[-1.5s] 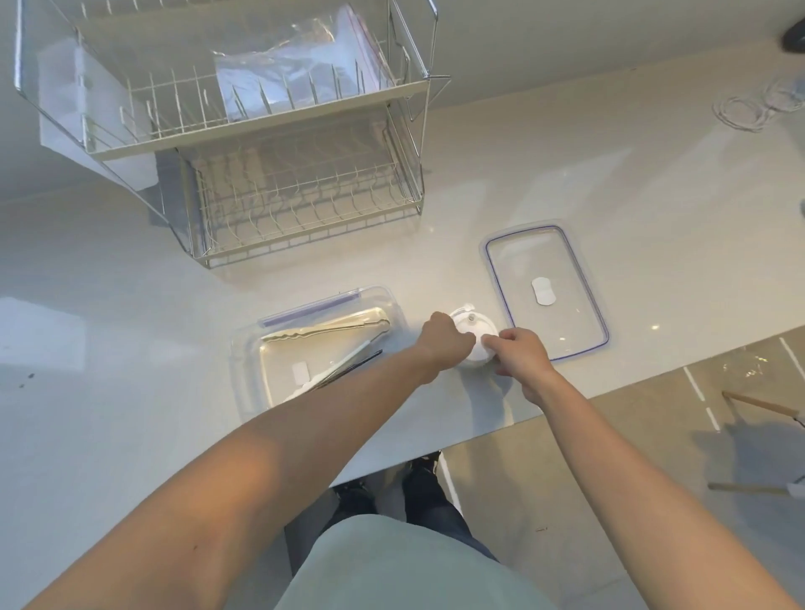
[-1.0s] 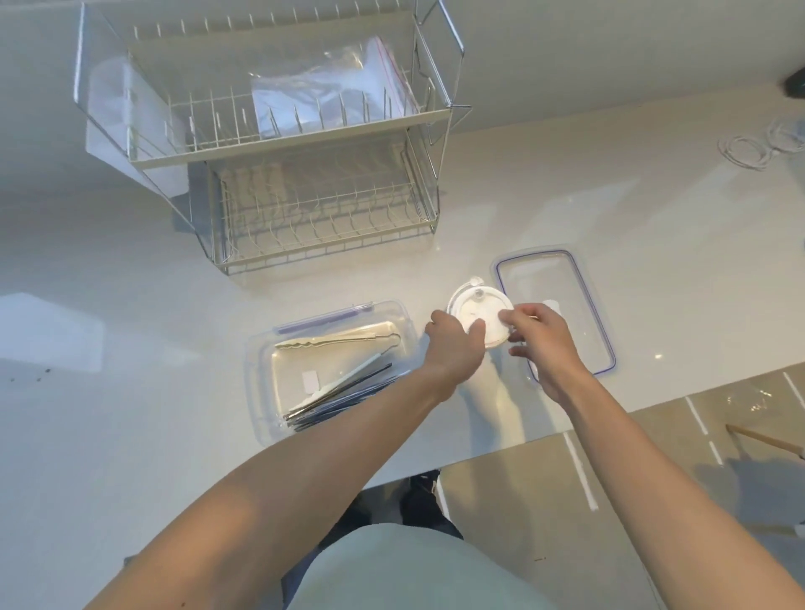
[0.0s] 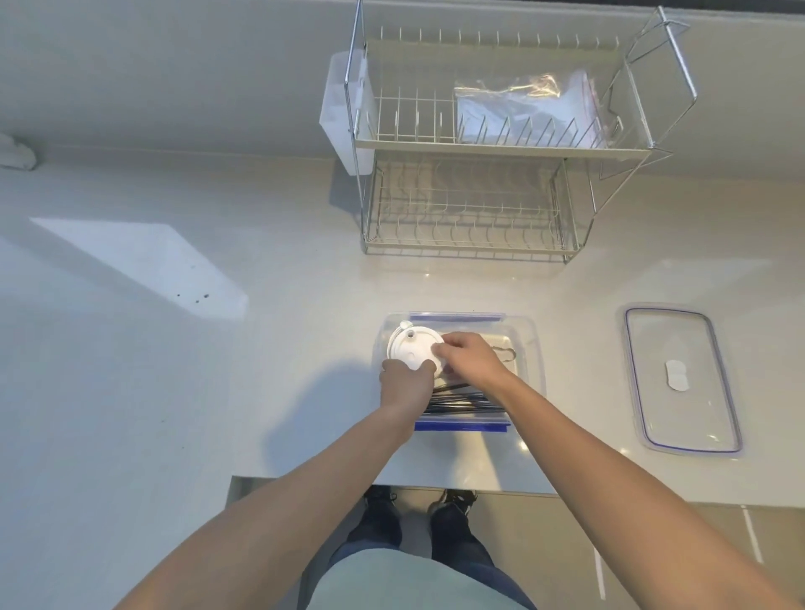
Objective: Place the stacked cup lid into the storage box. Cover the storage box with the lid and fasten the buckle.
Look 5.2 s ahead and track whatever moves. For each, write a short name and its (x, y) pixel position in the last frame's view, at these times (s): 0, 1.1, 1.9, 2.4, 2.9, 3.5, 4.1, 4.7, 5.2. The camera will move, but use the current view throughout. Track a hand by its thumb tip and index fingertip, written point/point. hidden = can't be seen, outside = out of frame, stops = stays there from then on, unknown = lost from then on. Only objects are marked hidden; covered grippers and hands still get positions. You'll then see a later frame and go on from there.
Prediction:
clear blue-rimmed box lid: (679, 377) (679, 377) (679, 377) (679, 379) (678, 372) (579, 289) (475, 360) (459, 363) (458, 365)
left hand: (426, 363)/(406, 365) (432, 358)/(415, 363) (652, 363)/(631, 332) (644, 336)/(628, 308) (626, 295)/(614, 311) (467, 218)/(471, 242) (405, 333)/(397, 344) (387, 343)/(387, 349) (386, 342)/(383, 339)
right hand: (439, 352)/(434, 359) (431, 355)/(436, 354) (672, 403)/(708, 385) (685, 433)/(718, 425) (737, 460)/(714, 420) (695, 320)/(689, 326) (547, 345)/(564, 373) (532, 343)/(544, 375) (537, 346)/(540, 366)

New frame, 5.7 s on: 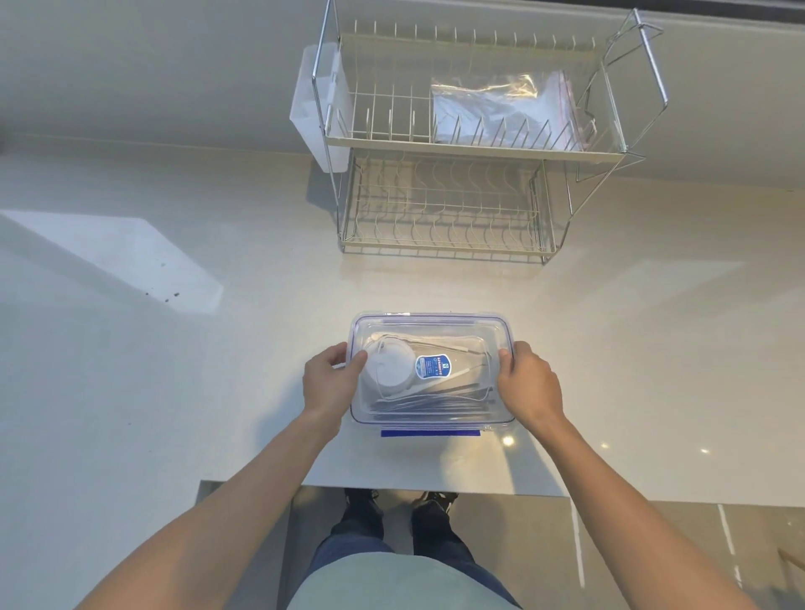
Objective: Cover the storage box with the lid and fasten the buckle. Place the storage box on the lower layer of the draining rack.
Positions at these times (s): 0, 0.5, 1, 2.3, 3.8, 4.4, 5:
left hand: (361, 352)/(355, 347) (358, 361)/(362, 367) (357, 351)/(362, 357) (393, 312)/(395, 304) (437, 329)/(435, 308) (436, 329)/(432, 299) (377, 408)/(358, 382)
right hand: (508, 350)/(513, 361) (515, 350)/(507, 375) (516, 364)/(502, 384) (473, 324)/(467, 316) (441, 419)/(439, 435) (466, 411)/(463, 436) (502, 402)/(497, 401)

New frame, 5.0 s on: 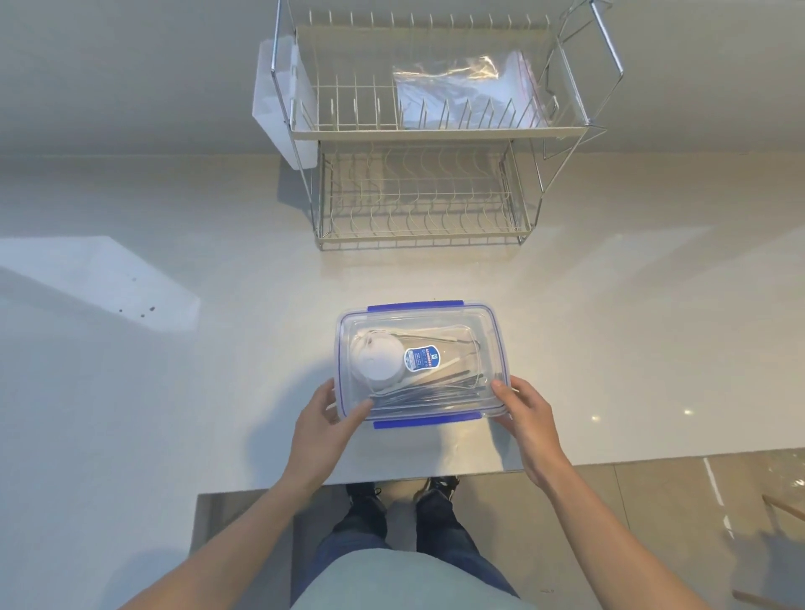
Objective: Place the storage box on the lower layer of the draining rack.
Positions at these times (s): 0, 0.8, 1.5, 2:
stack of white cup lids: (377, 356) (389, 248) (386, 180) (384, 170)
clear blue-rimmed box lid: (421, 360) (434, 248) (427, 174) (424, 161)
clear storage box with blue buckles: (421, 366) (435, 259) (427, 188) (424, 176)
left hand: (371, 400)/(350, 377) (378, 276)/(360, 256) (371, 193)/(345, 189) (376, 176)/(347, 178)
right hand: (493, 381)/(488, 381) (501, 276)/(508, 255) (494, 190)/(506, 183) (488, 180)/(501, 172)

